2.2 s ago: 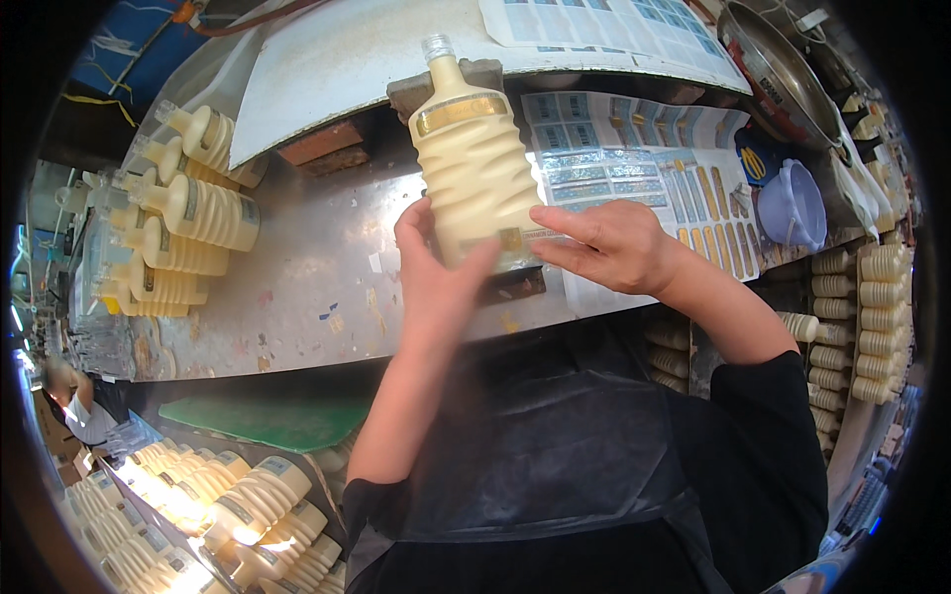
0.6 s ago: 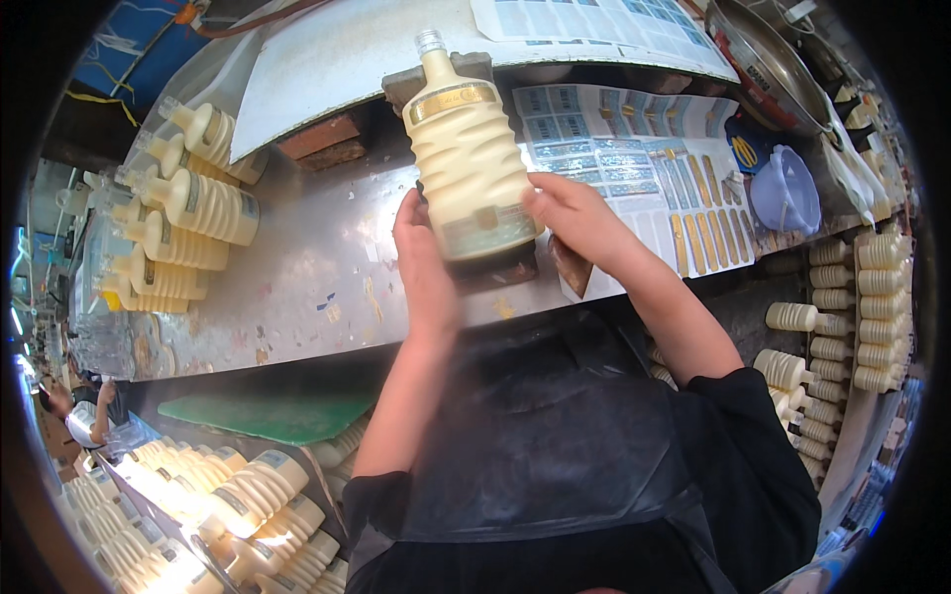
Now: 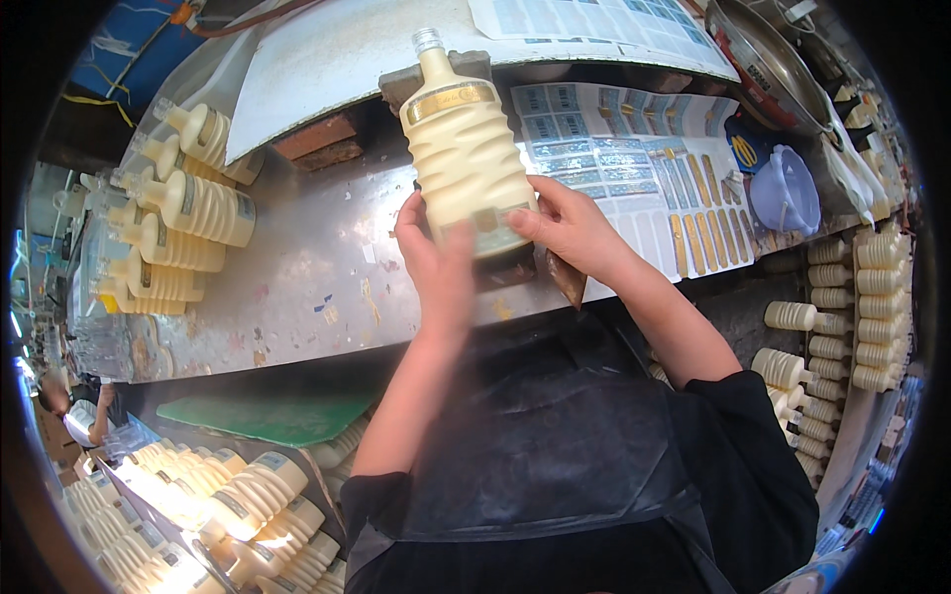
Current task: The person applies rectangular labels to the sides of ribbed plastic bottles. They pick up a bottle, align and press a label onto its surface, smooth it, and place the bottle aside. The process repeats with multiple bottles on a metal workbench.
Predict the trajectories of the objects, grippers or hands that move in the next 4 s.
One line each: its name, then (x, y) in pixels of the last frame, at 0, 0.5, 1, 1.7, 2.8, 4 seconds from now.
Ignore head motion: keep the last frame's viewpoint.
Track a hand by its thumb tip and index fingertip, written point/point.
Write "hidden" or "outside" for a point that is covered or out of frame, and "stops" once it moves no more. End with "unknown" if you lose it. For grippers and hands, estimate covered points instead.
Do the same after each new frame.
left hand: (461, 215)/(418, 193) (430, 223)/(421, 192) (456, 217)/(419, 193) (441, 224)/(421, 195) (460, 225)/(414, 191) (461, 246)/(415, 206)
right hand: (507, 219)/(511, 190) (525, 204)/(510, 188) (509, 221)/(513, 190) (516, 217)/(516, 190) (497, 223)/(516, 181) (522, 205)/(514, 192)

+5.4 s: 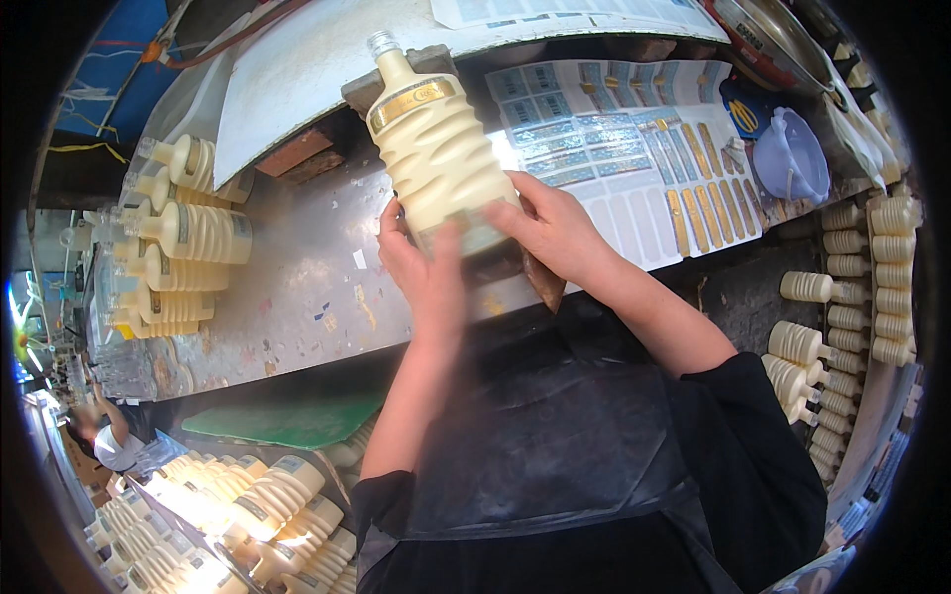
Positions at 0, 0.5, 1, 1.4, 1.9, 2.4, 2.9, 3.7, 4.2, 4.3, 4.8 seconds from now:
flat brown scraper: (544, 279) (563, 270) (554, 255) (476, 185) (449, 205) (528, 193) (521, 207) (505, 208) (494, 209) (470, 202) (535, 209)
left hand: (448, 221)/(393, 203) (405, 233)/(395, 202) (422, 232)/(402, 202) (443, 253)/(409, 205) (449, 238)/(391, 205) (457, 239)/(396, 204) (465, 252)/(400, 209) (469, 239)/(415, 203) (479, 246)/(412, 206) (482, 245)/(413, 205) (470, 249)/(400, 212)
right hand: (489, 208)/(490, 185) (510, 196)/(498, 179) (516, 180)/(505, 173) (496, 209)/(473, 185) (480, 210)/(472, 166) (539, 202)/(537, 163) (530, 224)/(526, 195) (470, 306)/(460, 299) (478, 229)/(474, 201) (485, 209)/(480, 172) (543, 211)/(540, 174)

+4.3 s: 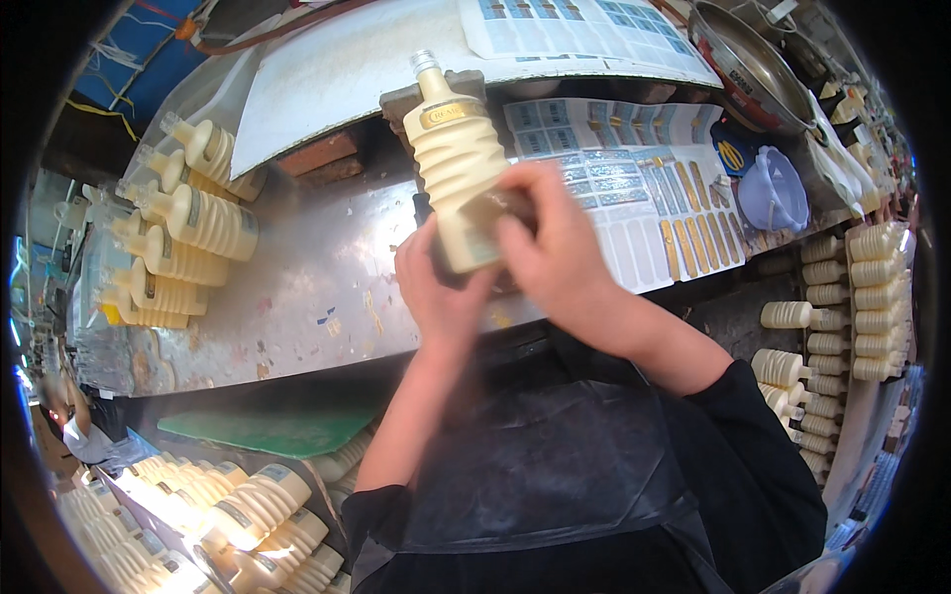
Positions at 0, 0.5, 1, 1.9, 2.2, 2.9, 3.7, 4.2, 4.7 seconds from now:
flat brown scraper: (498, 212) (547, 228) (541, 241) (504, 136) (524, 156) (561, 196) (608, 304) (613, 336) (614, 338)
silver-blue label strip: hidden hidden hidden hidden hidden hidden (566, 208) (572, 246) (574, 267)
left hand: (495, 260)/(436, 215) (482, 264)/(418, 223) (479, 264)/(421, 229) (482, 266)/(434, 229) (494, 267)/(452, 223) (499, 251)/(498, 200) (494, 272)/(497, 232) (536, 293)/(543, 287) (567, 293)/(565, 269)
right hand: (511, 219)/(509, 186) (554, 231)/(553, 197) (555, 237)/(552, 207) (516, 116)/(506, 91) (470, 142)/(452, 128) (540, 138)/(525, 171) (596, 250)/(592, 230) (588, 298)/(589, 259) (592, 279)/(577, 274)

